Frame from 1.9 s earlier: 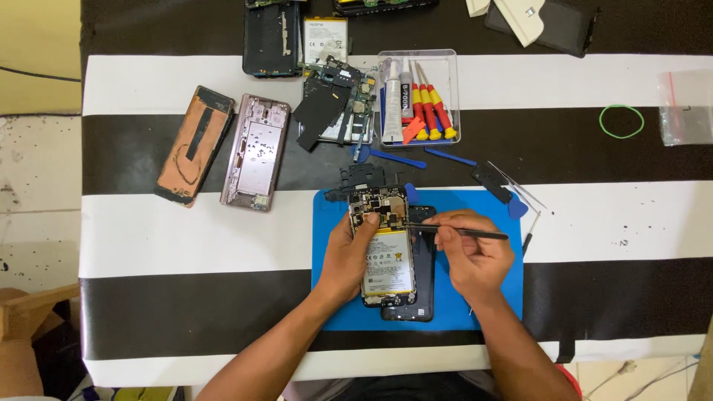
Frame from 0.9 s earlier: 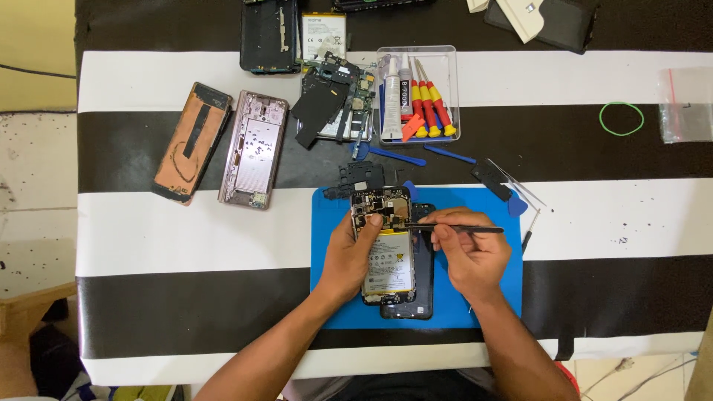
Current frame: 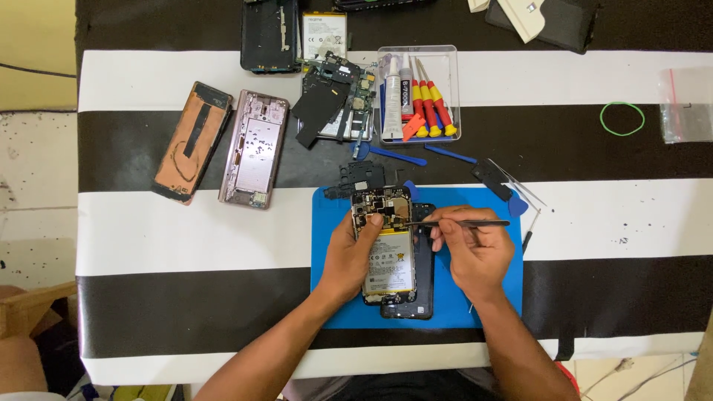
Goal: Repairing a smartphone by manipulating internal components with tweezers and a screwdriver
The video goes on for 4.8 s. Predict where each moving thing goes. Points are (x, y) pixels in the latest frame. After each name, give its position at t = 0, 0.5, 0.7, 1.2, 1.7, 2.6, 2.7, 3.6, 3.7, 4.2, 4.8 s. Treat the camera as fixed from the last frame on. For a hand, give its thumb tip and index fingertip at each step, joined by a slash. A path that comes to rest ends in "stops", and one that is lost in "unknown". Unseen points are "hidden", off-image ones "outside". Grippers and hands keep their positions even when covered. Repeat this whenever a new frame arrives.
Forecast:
left hand: (384, 208)/(391, 225) (391, 216)/(394, 222) (384, 217)/(391, 224) (390, 223)/(392, 213) (387, 227)/(385, 208) (388, 227)/(379, 203) (389, 229)/(379, 202) (389, 222)/(389, 220) (388, 222)/(388, 220) (391, 226)/(389, 211) (392, 228)/(385, 206)

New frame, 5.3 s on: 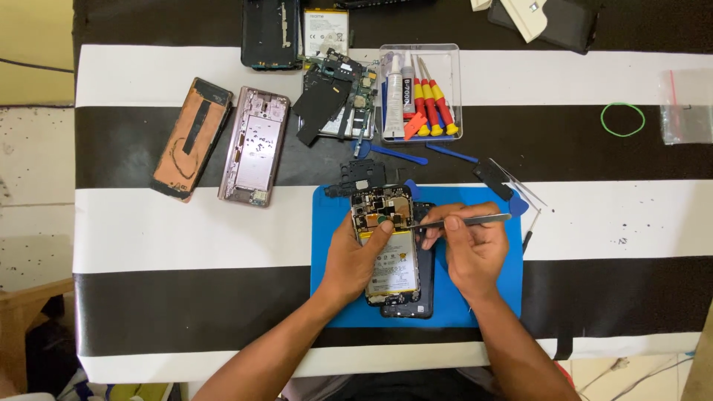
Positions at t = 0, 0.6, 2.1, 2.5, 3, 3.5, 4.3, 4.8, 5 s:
opened smartphone with exposed battery: (387, 245) (387, 246) (389, 246) (386, 246) (386, 245) (375, 241) (379, 240) (353, 217) (341, 211)
metal tweezers: (460, 222) (455, 219) (453, 212) (454, 213) (459, 211) (459, 225) (458, 221) (481, 208) (495, 214)
left hand: (391, 226)/(385, 207) (389, 223)/(389, 209) (390, 223)/(390, 214) (389, 224)/(388, 213) (390, 222)/(389, 218) (360, 210)/(374, 200) (335, 212)/(373, 193) (322, 191)/(325, 180) (306, 188)/(322, 171)
right hand: (450, 218)/(458, 216) (446, 215)/(453, 215) (446, 206)/(450, 207) (444, 207)/(450, 208) (459, 206)/(459, 208) (464, 219)/(458, 223) (452, 221)/(450, 216) (474, 207)/(472, 200) (482, 213)/(485, 201)

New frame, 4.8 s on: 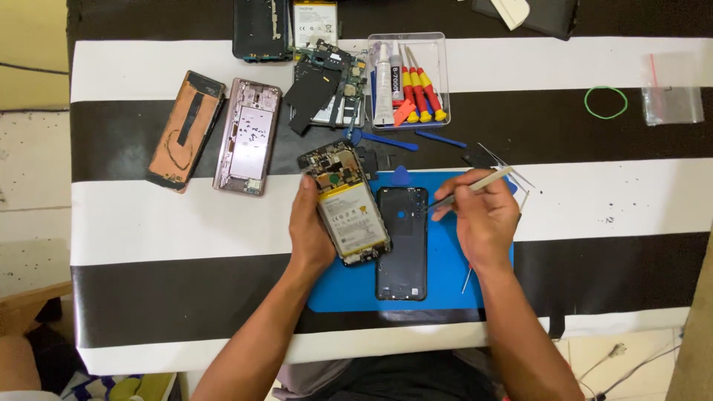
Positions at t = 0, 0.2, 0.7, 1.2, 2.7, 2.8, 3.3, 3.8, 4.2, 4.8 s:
opened smartphone with exposed battery: (345, 203) (333, 197) (344, 204) (319, 230) (289, 167) (292, 158) (282, 159) (291, 162) (313, 163) (318, 165)
metal tweezers: (469, 188) (482, 193) (450, 218) (445, 226) hidden hidden (444, 238) (442, 218) (446, 136) (421, 162)
left hand: (313, 176)/(317, 168) (298, 174)/(314, 159) (317, 172)/(334, 159) (325, 196)/(306, 186) (271, 177)/(271, 133) (277, 174)/(270, 130) (267, 174)/(260, 137) (271, 167)/(267, 131) (283, 151)/(303, 125) (296, 158)/(308, 127)
right hand: (462, 187)/(460, 182) (470, 192)/(472, 181) (433, 232)/(450, 220) (438, 235)/(455, 222) (366, 183)/(364, 171) (370, 186)/(368, 165) (449, 263)/(459, 265) (437, 238)/(424, 230) (427, 169)/(422, 154) (396, 176)/(390, 169)

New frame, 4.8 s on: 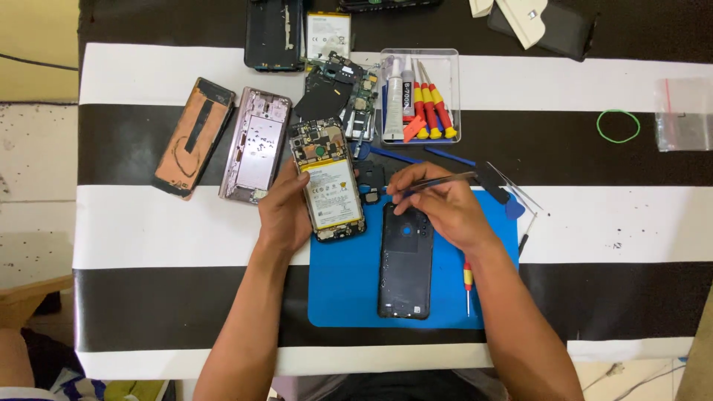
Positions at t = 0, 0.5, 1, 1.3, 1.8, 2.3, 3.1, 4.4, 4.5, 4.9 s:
opened smartphone with exposed battery: (328, 180) (307, 170) (315, 174) (313, 174) (317, 173) (318, 172) (318, 172) (298, 157) stops
metal tweezers: (432, 183) (406, 187) (397, 197) (422, 188) (426, 209) (415, 198) (418, 188) (406, 200) (402, 200) (396, 205)
small black speaker module: (369, 197) (369, 197) (369, 197) (369, 197) (369, 197) (369, 197) (369, 191) (360, 181) stops
left hand: (306, 173)/(319, 140) (280, 172)/(286, 139) (292, 172)/(298, 135) (290, 173)/(296, 136) (296, 175)/(296, 136) (298, 173)/(298, 134) (298, 172)/(303, 135) (343, 206)/(274, 146) (343, 205)/(276, 146) (355, 205)/(269, 155)
right hand: (406, 195)/(400, 188) (384, 193)/(387, 187) (377, 190)/(376, 190) (401, 178)/(401, 180) (397, 203)/(403, 207) (395, 190)/(394, 185) (400, 174)/(397, 171) (401, 193)/(416, 201) (396, 195)/(410, 204) (388, 198)/(403, 210)

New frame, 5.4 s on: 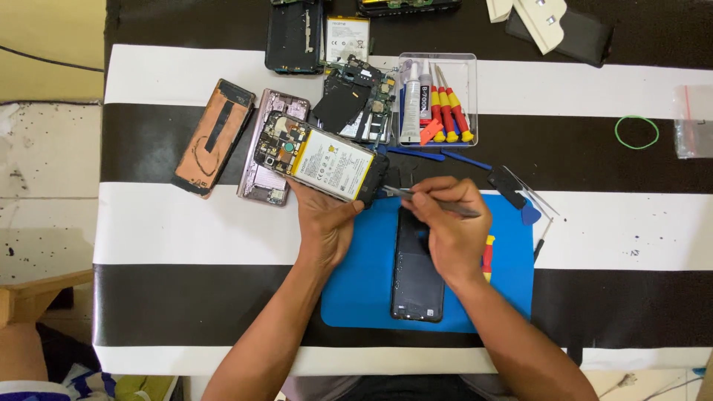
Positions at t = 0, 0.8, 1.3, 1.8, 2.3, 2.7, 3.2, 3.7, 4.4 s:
opened smartphone with exposed battery: (321, 159) (349, 166) (350, 168) (353, 170) (356, 170) stops
metal tweezers: (433, 202) (465, 195) (443, 194) (437, 193) (437, 192) (438, 190) (437, 189) (431, 192) (441, 189)
small black speaker module: (374, 182) (400, 203) (401, 207) stops
left hand: (370, 203)/(283, 159) (388, 228)/(315, 153) (388, 229)/(316, 156) (388, 229)/(320, 156) (391, 231)/(327, 156) (392, 236)/(326, 152) (389, 235)/(330, 149) (393, 230)/(327, 153) (393, 232)/(331, 155)
right hand: (418, 196)/(438, 203) (461, 181)/(444, 191) (421, 197)/(416, 186) (420, 196)/(414, 193) (419, 198)/(415, 196) (422, 195)/(417, 198) (420, 193)/(418, 196) (406, 201)/(411, 194) (425, 195)/(419, 196)

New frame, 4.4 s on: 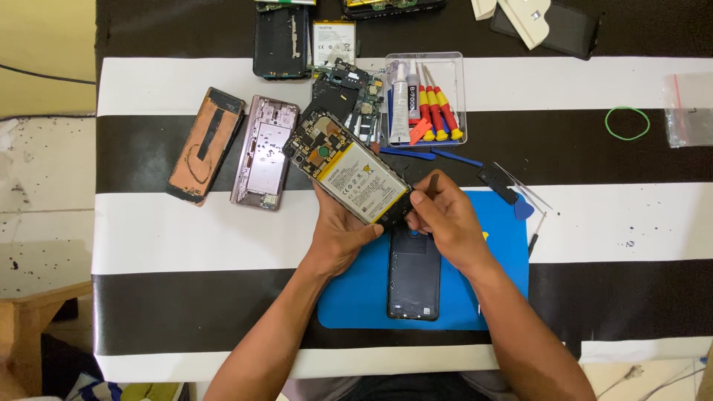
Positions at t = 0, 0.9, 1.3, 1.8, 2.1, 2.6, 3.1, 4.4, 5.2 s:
opened smartphone with exposed battery: (350, 172) (349, 176) (352, 176) (351, 181) (348, 180) (348, 182) (353, 182) (333, 159) (341, 165)
metal tweezers: (431, 187) hidden hidden hidden (408, 208) (461, 197) (439, 206) (415, 213) (413, 221)
small black speaker module: (397, 211) (400, 218) (400, 219) (391, 228) (372, 231) (377, 232) (374, 233) (367, 207) (369, 213)
left hand: (385, 231)/(322, 158) (383, 236)/(334, 165) (385, 238)/(337, 163) (371, 230)/(323, 147) (321, 193)/(333, 146) (326, 203)/(343, 152) (342, 211)/(353, 152) (356, 213)/(313, 136) (355, 214)/(330, 143)
right hand: (416, 194)/(410, 196) (414, 205)/(420, 211) (417, 208)/(420, 214) (411, 212)/(412, 215) (397, 218)/(394, 223) (450, 199)/(435, 193) (417, 219)/(416, 210) (401, 229)/(401, 218) (398, 239)/(400, 229)

